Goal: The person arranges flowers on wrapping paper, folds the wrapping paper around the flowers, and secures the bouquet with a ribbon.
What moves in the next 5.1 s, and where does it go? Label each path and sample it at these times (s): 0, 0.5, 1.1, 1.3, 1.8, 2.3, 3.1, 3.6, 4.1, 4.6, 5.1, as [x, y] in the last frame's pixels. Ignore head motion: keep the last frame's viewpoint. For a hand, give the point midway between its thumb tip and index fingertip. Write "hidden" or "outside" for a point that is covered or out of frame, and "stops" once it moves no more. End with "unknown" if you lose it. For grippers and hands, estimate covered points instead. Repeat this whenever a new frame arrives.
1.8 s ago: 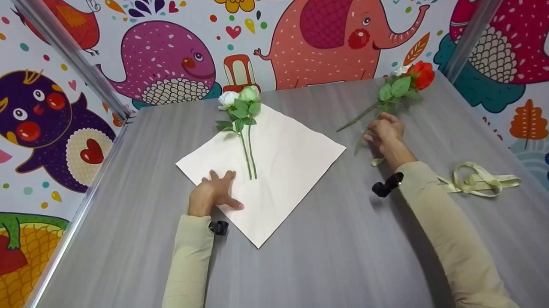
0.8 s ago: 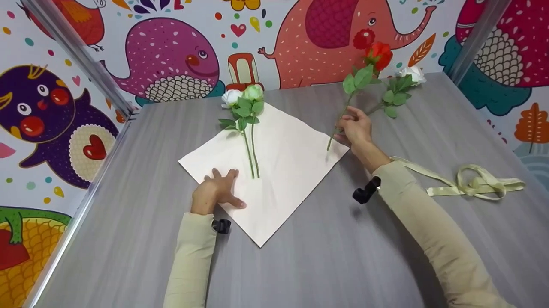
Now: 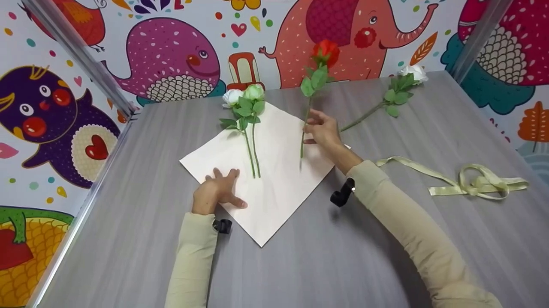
red rose with leafy stem: [311, 97] [290, 103] [272, 113] [271, 117] [265, 122] [260, 121] [251, 126] stops
right hand: [306, 122] [286, 127] [271, 138] [269, 141] [265, 146] [262, 146] [261, 150] [272, 141] [294, 129] [324, 124] [340, 121]

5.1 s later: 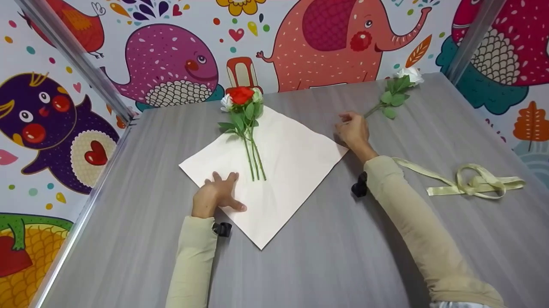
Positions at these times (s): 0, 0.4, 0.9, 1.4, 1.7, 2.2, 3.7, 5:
white rose with leafy stem: [384, 102] [384, 102] [384, 102] [384, 102] [384, 102] [384, 102] [377, 96] [332, 92]
right hand: [338, 124] [354, 122] [358, 124] [359, 122] [358, 123] [360, 126] [362, 117] [321, 119]

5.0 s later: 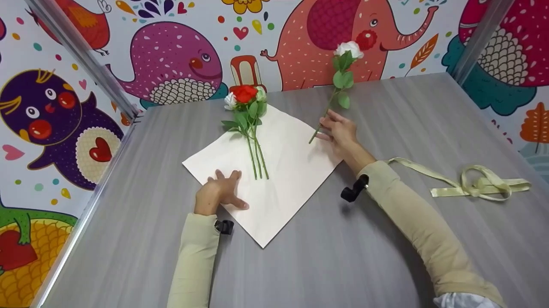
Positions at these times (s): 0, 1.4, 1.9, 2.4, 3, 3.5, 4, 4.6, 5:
white rose with leafy stem: [336, 91] [278, 117] [271, 125] stops
right hand: [324, 118] [273, 142] [267, 146] [264, 151] [266, 150] [270, 156] [277, 180] [289, 202] [294, 187]

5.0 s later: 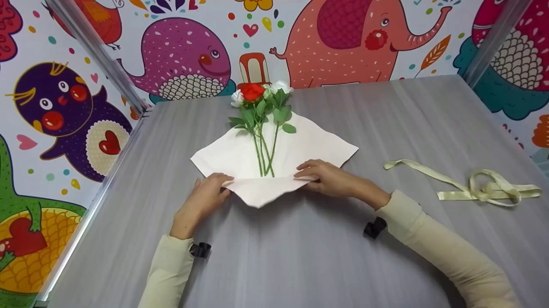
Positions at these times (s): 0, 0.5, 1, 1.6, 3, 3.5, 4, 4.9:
left hand: [230, 189] [232, 160] [241, 150] [248, 158] [229, 167] [221, 169] unknown
right hand: [299, 186] [298, 157] [279, 147] [258, 161] [252, 164] [260, 163] [274, 163] [312, 162]

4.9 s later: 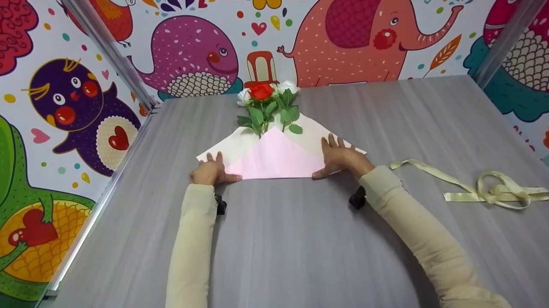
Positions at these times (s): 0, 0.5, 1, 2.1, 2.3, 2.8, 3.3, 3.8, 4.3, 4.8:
right hand: [318, 161] [321, 162] [323, 163] [305, 162] [294, 171] [272, 179] [270, 179] [270, 174] [278, 158] [280, 149]

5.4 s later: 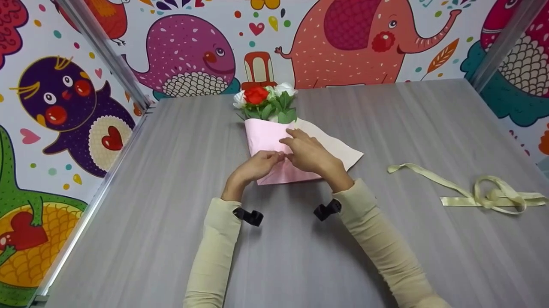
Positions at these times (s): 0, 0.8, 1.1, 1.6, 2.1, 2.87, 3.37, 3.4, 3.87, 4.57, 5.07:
left hand: [284, 162] [282, 195] [269, 174] [258, 162] [256, 160] [253, 153] [244, 144] [244, 145] unknown
right hand: [283, 153] [266, 157] [272, 160] [271, 161] [262, 169] [263, 174] unknown

